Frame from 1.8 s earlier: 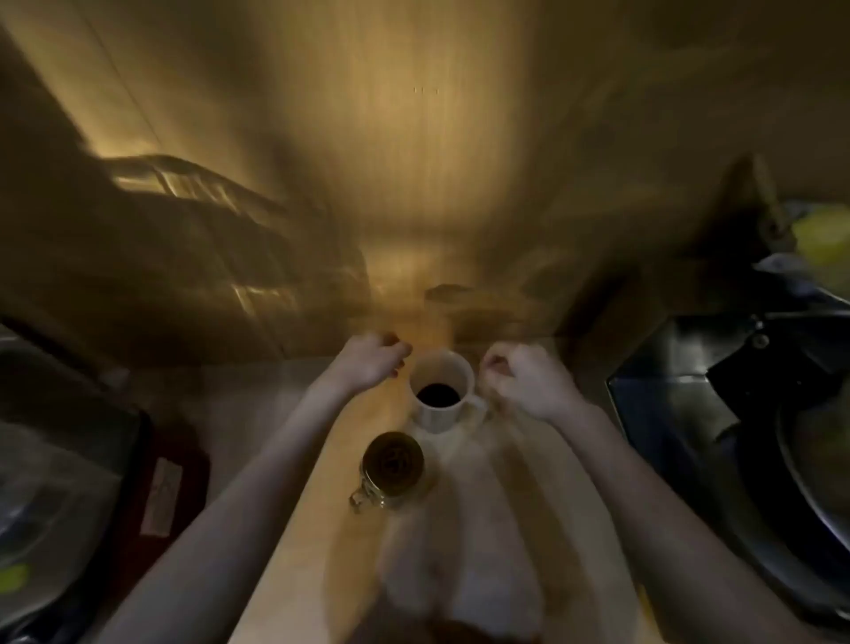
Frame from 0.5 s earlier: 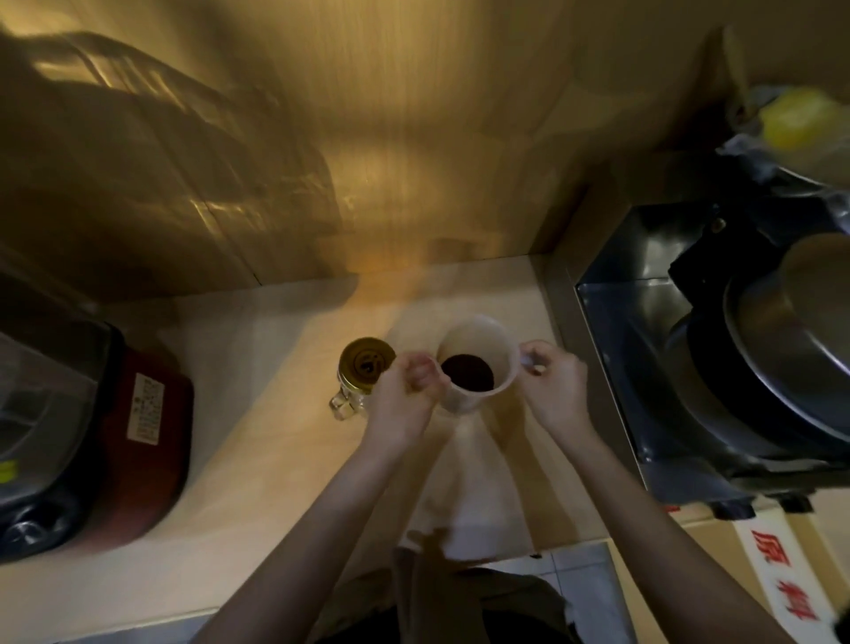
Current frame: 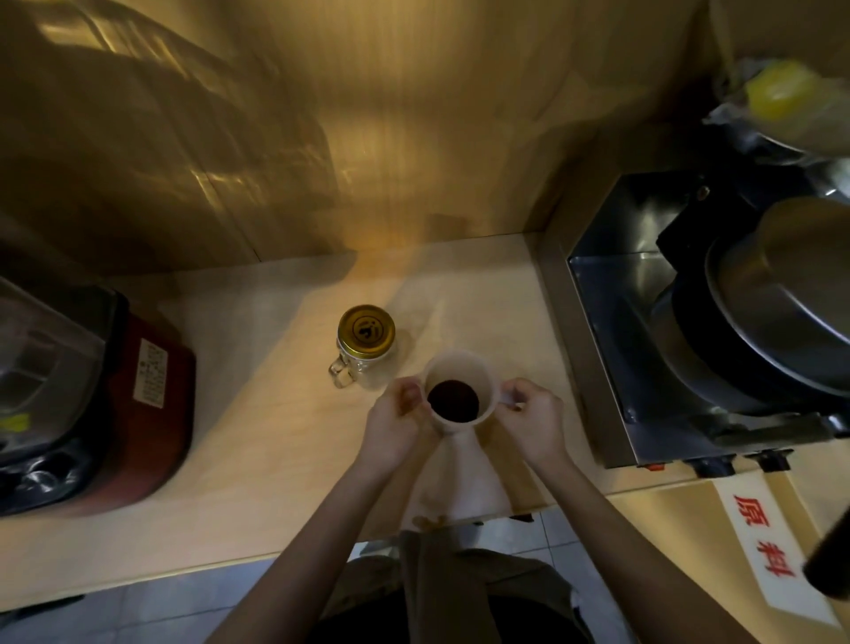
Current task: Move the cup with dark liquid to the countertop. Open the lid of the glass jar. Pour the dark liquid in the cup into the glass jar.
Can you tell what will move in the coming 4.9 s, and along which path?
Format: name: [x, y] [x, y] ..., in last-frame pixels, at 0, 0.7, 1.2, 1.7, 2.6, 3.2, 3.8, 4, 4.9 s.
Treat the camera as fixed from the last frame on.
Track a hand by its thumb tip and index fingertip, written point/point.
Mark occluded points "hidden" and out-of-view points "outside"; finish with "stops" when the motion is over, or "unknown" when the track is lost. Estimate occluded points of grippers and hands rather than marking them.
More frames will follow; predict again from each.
translucent plastic measuring cup: [458, 393] [450, 396] [450, 396] [450, 396] [450, 396] [452, 393] [447, 347] [438, 331] [438, 290]
gold metal jar lid: [367, 331] [367, 331] [363, 327] [427, 318] [418, 342] stops
left hand: [426, 404]/[425, 386] [360, 371]/[347, 347] [384, 369]/[346, 325] [380, 371]/[344, 330] [381, 371]/[346, 331] [384, 368]/[349, 324] [318, 344]/[334, 349] [318, 348]/[344, 367] [322, 313]/[332, 339]
right hand: [494, 403]/[499, 407] [448, 337]/[445, 315] [345, 344]/[350, 287] [416, 344]/[428, 304] [459, 330]/[454, 330] [486, 385]/[482, 410] [480, 321]/[469, 348] [469, 294]/[464, 331] [469, 244]/[465, 279]

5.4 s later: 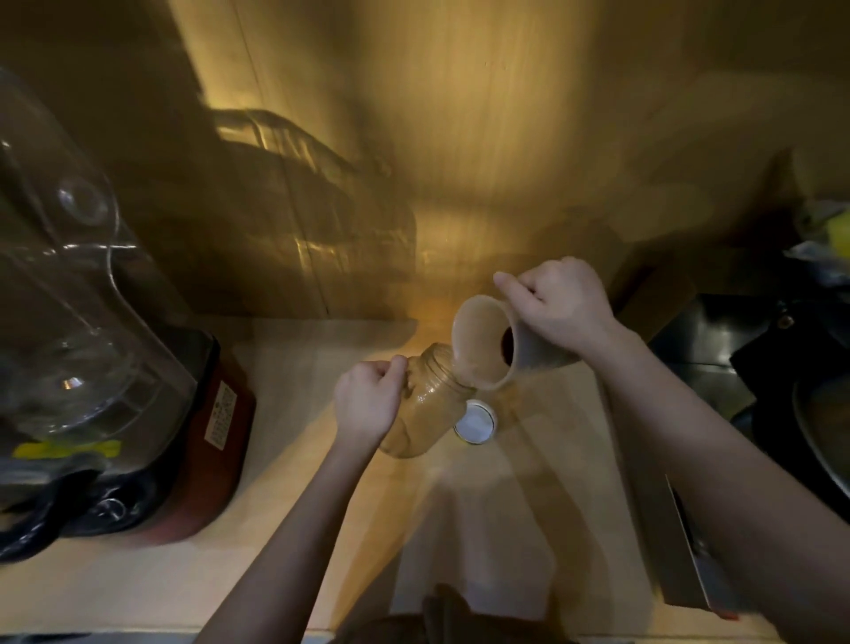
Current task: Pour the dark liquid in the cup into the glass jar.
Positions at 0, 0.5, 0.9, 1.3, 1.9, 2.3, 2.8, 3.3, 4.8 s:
translucent plastic measuring cup: [505, 340] [510, 308] [506, 298] [500, 283] [504, 278] [508, 270] [509, 264] [507, 257] [501, 252]
glass jar with handle: [426, 401] [443, 385] [446, 379] [444, 370] [454, 365] stops
left hand: [398, 353]/[393, 391] [409, 342]/[403, 386] [410, 335]/[407, 380] [410, 327]/[406, 373] [415, 319]/[412, 365] [417, 316]/[413, 362] [415, 312]/[414, 359] [413, 311]/[416, 355] [408, 313]/[407, 357]
right hand: [493, 269]/[536, 316] [498, 251]/[528, 279] [485, 238]/[516, 271] [472, 229]/[510, 261] [480, 230]/[517, 259] [484, 227]/[522, 252] [478, 214]/[517, 244] [474, 216]/[516, 243] [455, 227]/[501, 252]

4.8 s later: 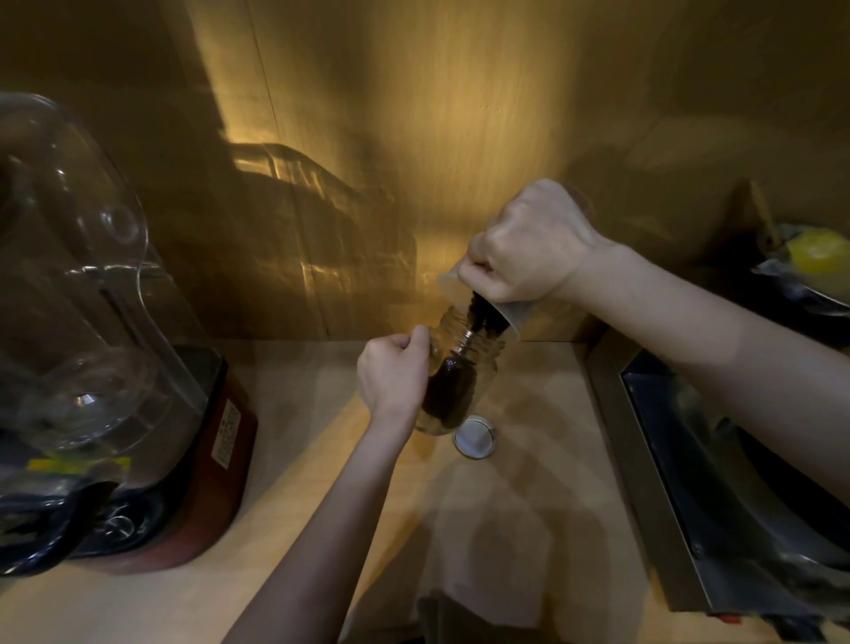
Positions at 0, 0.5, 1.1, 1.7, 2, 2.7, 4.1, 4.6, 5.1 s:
translucent plastic measuring cup: [503, 268] [503, 263] [505, 256] [510, 247] [502, 240] [502, 232] [481, 218] [479, 226] [488, 339]
glass jar with handle: [457, 372] [457, 372] [460, 369] [467, 370] [462, 369] [457, 366] [451, 361] [450, 360] [414, 414]
left hand: [417, 326]/[418, 366] [416, 324]/[419, 363] [420, 322]/[423, 360] [422, 324]/[423, 364] [421, 323]/[421, 361] [410, 321]/[414, 360] [402, 319]/[407, 356] [404, 326]/[410, 358] [374, 391]/[386, 402]
right hand: [463, 245]/[503, 268] [464, 240]/[507, 261] [468, 235]/[508, 256] [467, 238]/[508, 259] [456, 235]/[498, 255] [453, 233]/[496, 252] [433, 238]/[486, 254] [436, 216]/[476, 247] [507, 290]/[519, 317]

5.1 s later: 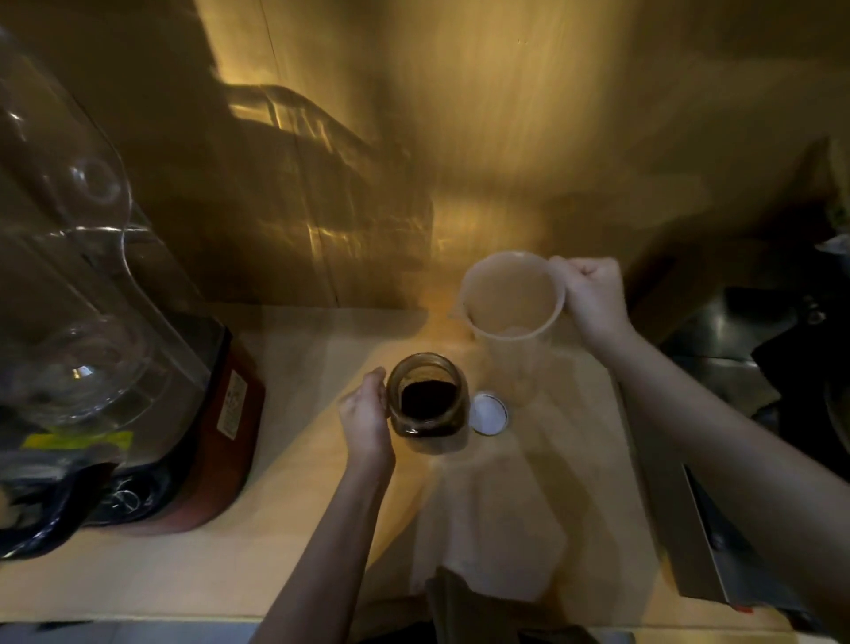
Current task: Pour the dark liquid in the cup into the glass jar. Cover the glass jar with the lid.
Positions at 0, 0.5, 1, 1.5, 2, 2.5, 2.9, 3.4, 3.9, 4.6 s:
translucent plastic measuring cup: [511, 319] [478, 324] [469, 334] stops
glass jar with handle: [428, 397] [450, 434] [434, 423] [436, 427] [436, 427] [435, 426] [420, 431] stops
gold metal jar lid: [487, 413] [487, 413] [487, 413] [487, 415] [490, 417] [471, 407] [429, 421] stops
left hand: [386, 370]/[398, 381] [410, 406]/[409, 430] [397, 413]/[400, 426] [392, 409]/[406, 431] [451, 465]/[419, 390] [452, 451]/[420, 394] stops
right hand: [537, 264]/[548, 295] [509, 313]/[512, 335] [501, 331]/[494, 348] [466, 434]/[497, 392] [476, 445]/[495, 384] [456, 448]/[449, 353] [421, 456]/[418, 390] [419, 441]/[429, 390] [423, 442]/[458, 397] [425, 452]/[424, 374]

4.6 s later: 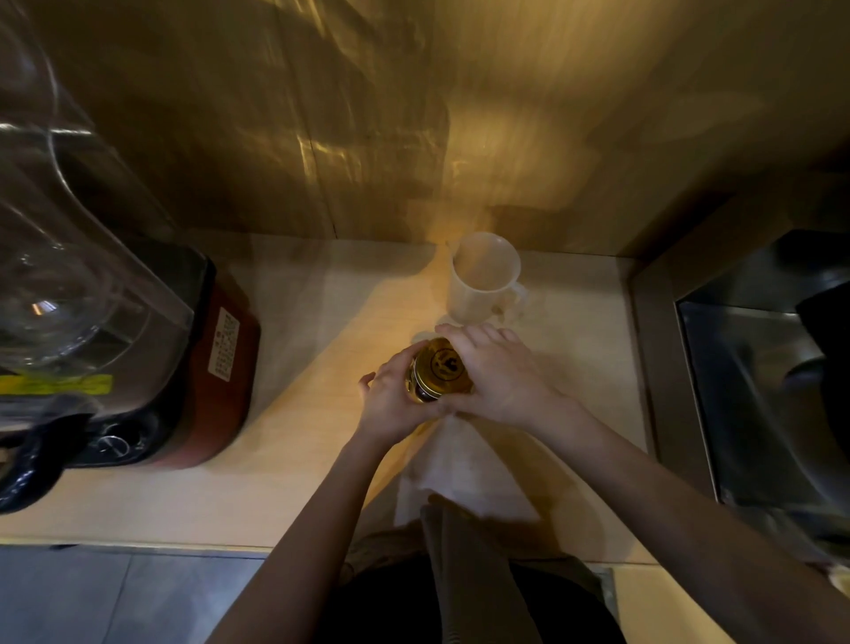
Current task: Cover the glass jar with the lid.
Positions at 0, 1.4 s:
left hand: [461, 399]/[428, 340] [464, 375]/[432, 321]
right hand: [433, 401]/[433, 319] [500, 317]/[508, 281]

